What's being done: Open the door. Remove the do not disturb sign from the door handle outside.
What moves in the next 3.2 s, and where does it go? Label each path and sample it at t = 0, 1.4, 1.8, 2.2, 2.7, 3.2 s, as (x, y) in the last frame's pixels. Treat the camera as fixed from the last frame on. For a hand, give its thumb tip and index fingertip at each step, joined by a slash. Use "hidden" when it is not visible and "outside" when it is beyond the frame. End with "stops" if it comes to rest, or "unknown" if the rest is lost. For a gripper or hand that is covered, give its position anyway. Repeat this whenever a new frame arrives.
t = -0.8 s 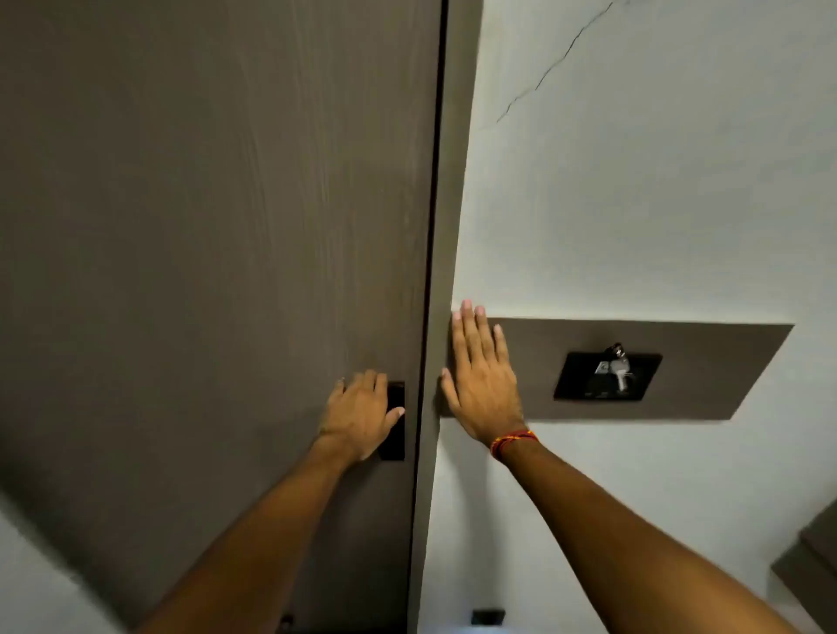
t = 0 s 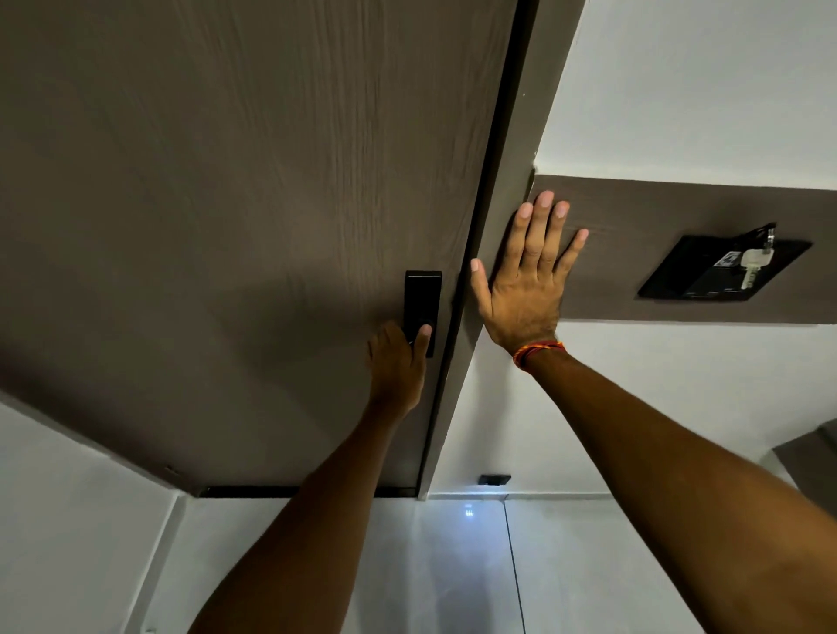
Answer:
brown wooden door with black lever handle: (262, 235) (274, 328) (273, 388) (266, 401) (251, 384) (325, 398)
white do not disturb sign: hidden outside outside outside (737, 531) (835, 556)
left hand: (423, 331)/(406, 340) (426, 462)/(370, 450) (426, 505)/(358, 496) (416, 522)/(340, 523) (415, 525)/(336, 522) (467, 541)/(415, 521)
right hand: (479, 252)/(541, 205) (500, 322)/(520, 247) (502, 328)/(513, 252) (438, 367)/(420, 301) (363, 392)/(337, 386) (368, 359)/(388, 365)

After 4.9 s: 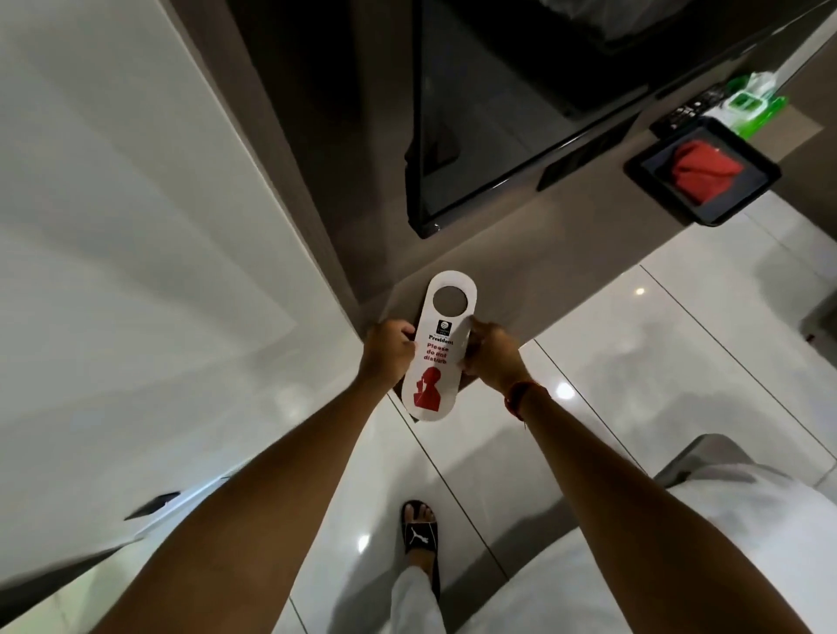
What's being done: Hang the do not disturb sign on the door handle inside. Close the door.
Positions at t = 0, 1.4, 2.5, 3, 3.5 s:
left hand: (419, 341)/(418, 340) outside outside outside outside
right hand: (464, 364)/(460, 336) outside unknown

